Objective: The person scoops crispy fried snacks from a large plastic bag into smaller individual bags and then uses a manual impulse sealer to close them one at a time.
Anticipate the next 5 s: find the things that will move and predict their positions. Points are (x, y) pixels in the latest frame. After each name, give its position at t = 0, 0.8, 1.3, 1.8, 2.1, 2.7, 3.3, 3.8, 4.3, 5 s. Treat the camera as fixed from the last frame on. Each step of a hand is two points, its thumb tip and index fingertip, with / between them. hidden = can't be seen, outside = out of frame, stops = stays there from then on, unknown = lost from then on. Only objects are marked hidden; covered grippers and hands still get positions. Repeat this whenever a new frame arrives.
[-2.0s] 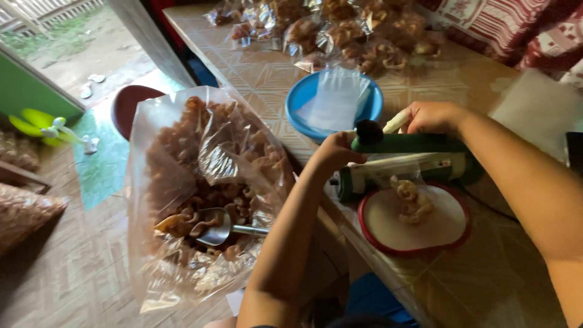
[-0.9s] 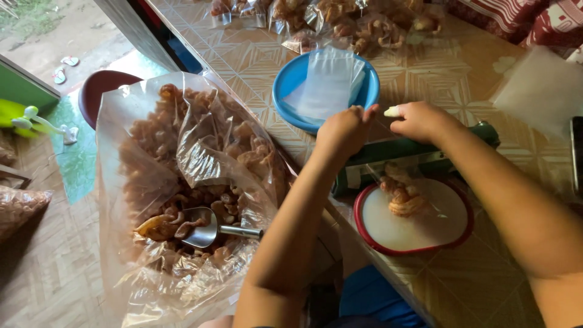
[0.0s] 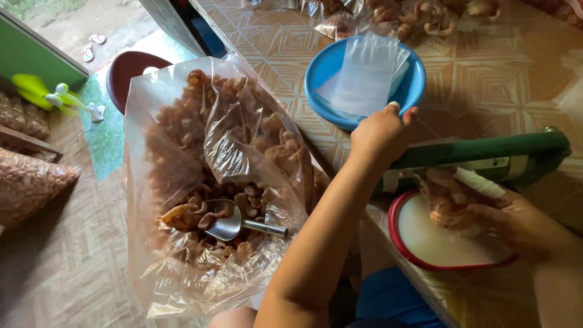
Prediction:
green impulse sealer: (469, 164) (486, 185) outside stops
metal scoop: (230, 221) (230, 221) (230, 221) (230, 221) (230, 221) (230, 221) (230, 221) (219, 221) (209, 209) (231, 213)
small clear snack bag: (451, 196) (448, 214) outside hidden hidden hidden hidden hidden hidden hidden
small clear snack bag: hidden hidden hidden hidden (373, 77) (372, 77) (223, 150) (55, 306) (118, 283) (120, 289)
left hand: (413, 107)/(398, 127) (457, 81)/(427, 98) (274, 135)/(266, 100) (303, 140)/(308, 116) (358, 119)/(378, 95) (365, 101)/(370, 94) (195, 111)/(180, 100) (46, 284)/(25, 277) (87, 296)/(88, 264) (102, 278)/(98, 263)
right hand: (464, 211)/(444, 173) (455, 253)/(441, 210) outside/(382, 322) (388, 174)/(350, 162) (423, 285)/(411, 254) (449, 268)/(441, 238) (337, 265)/(319, 240) (260, 219)/(258, 213) (245, 197)/(242, 197) (261, 202)/(255, 193)

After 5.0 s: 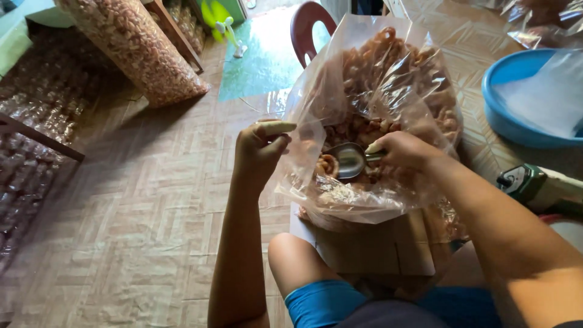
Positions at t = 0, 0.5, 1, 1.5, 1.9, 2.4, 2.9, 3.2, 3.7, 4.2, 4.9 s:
metal scoop: (349, 160) (343, 168) (367, 135) (379, 137) (387, 143) (383, 143) (393, 145) (396, 142) (403, 149) (350, 151) (354, 148)
small clear snack bag: (299, 150) (301, 136) (303, 127) (337, 148) (349, 154) (359, 159) (344, 155) (343, 151) (339, 138) (325, 127) (417, 144)
left hand: (288, 138)/(292, 127) (304, 131)/(300, 113) (292, 131)/(298, 105) (342, 137)/(345, 125) (353, 138)/(348, 143) (354, 156)/(356, 145) (327, 150)/(343, 140) (330, 137)/(340, 128) (332, 129)/(337, 119) (315, 119)/(313, 103) (407, 109)/(416, 96)
right hand: (376, 165)/(374, 156) (358, 186)/(347, 171) (389, 164)/(388, 144) (429, 163)/(415, 142) (428, 158)/(418, 142) (417, 154)/(413, 147) (437, 167)/(424, 147) (438, 168)/(429, 144) (437, 174)/(429, 154) (358, 160)/(359, 141) (402, 177)/(413, 121)

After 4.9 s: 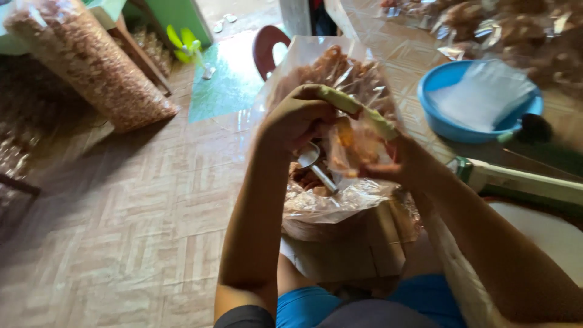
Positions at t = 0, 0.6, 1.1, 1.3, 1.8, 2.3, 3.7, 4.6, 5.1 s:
green impulse sealer: (524, 178) (524, 178) (524, 178) (524, 178) (524, 178) (524, 178) (539, 193) (551, 196) (568, 184)
small clear snack bag: (353, 144) (558, 169) (562, 193) (555, 195) (559, 210) (536, 206) (527, 228) (519, 223) (531, 217)
left hand: (340, 115)/(347, 103) (520, 199)/(532, 135) (565, 225)/(567, 159) (555, 209)/(555, 159) (563, 194)/outside (535, 184)/(542, 157) (482, 151)/(483, 157) (534, 134)/(503, 137) (546, 122)/(506, 132)
right hand: (347, 175)/(350, 125) (522, 208)/(544, 195) (555, 229)/(558, 219) (582, 206)/outside (582, 205)/outside outside (541, 177)/(516, 168) (532, 159)/(535, 161) outside

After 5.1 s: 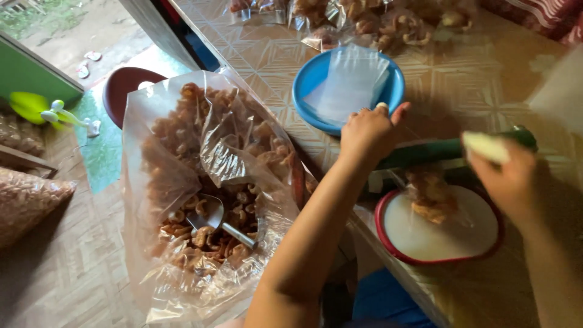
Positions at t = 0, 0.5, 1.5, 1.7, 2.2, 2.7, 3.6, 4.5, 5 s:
green impulse sealer: (446, 160) (441, 150) (302, 274) stops
metal scoop: (211, 215) (211, 215) (211, 215) (211, 215) (211, 215) (211, 215) (233, 190) (229, 208) (234, 216)
small clear snack bag: (432, 195) (433, 189) (409, 292) (369, 170) hidden hidden hidden hidden hidden
small clear snack bag: hidden hidden (358, 83) (358, 83) (351, 88) (303, 133) (112, 286) (136, 286) (115, 272)
left hand: (407, 107)/(383, 119) (408, 103)/(386, 120) (358, 112)/(372, 96) (366, 132)/(366, 122) (360, 121)/(361, 121) (277, 98)/(279, 79) (92, 269)/(73, 260) (119, 272)/(114, 253) (108, 283)/(98, 257)
right hand: (466, 150)/(477, 147) (440, 200)/(428, 160) (434, 306)/(398, 293) (425, 151)/(416, 152) (392, 215)/(379, 154) (350, 254)/(339, 244) (263, 204)/(257, 186) (261, 192)/(255, 192) (256, 211)/(250, 208)

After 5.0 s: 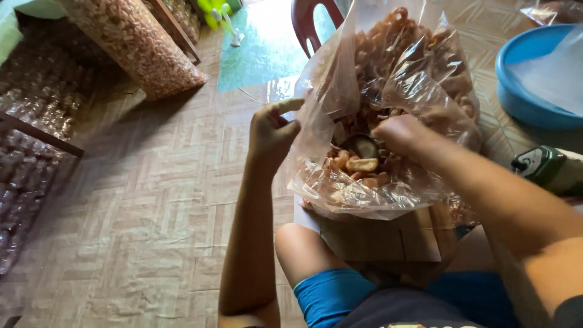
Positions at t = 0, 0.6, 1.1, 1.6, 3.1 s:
metal scoop: (363, 150) (360, 140) (386, 121) (401, 119) (399, 140)
small clear snack bag: (312, 123) (308, 120) (339, 131) (359, 132) (351, 129)
left hand: (299, 129)/(303, 107) (300, 119)/(310, 96) (336, 124)/(339, 113) (347, 133)/(346, 88) (347, 114)/(340, 84)
right hand: (385, 156)/(380, 151) (377, 157)/(371, 146) (423, 142)/(418, 123) (444, 137)/(433, 122) (424, 153)/(433, 153)

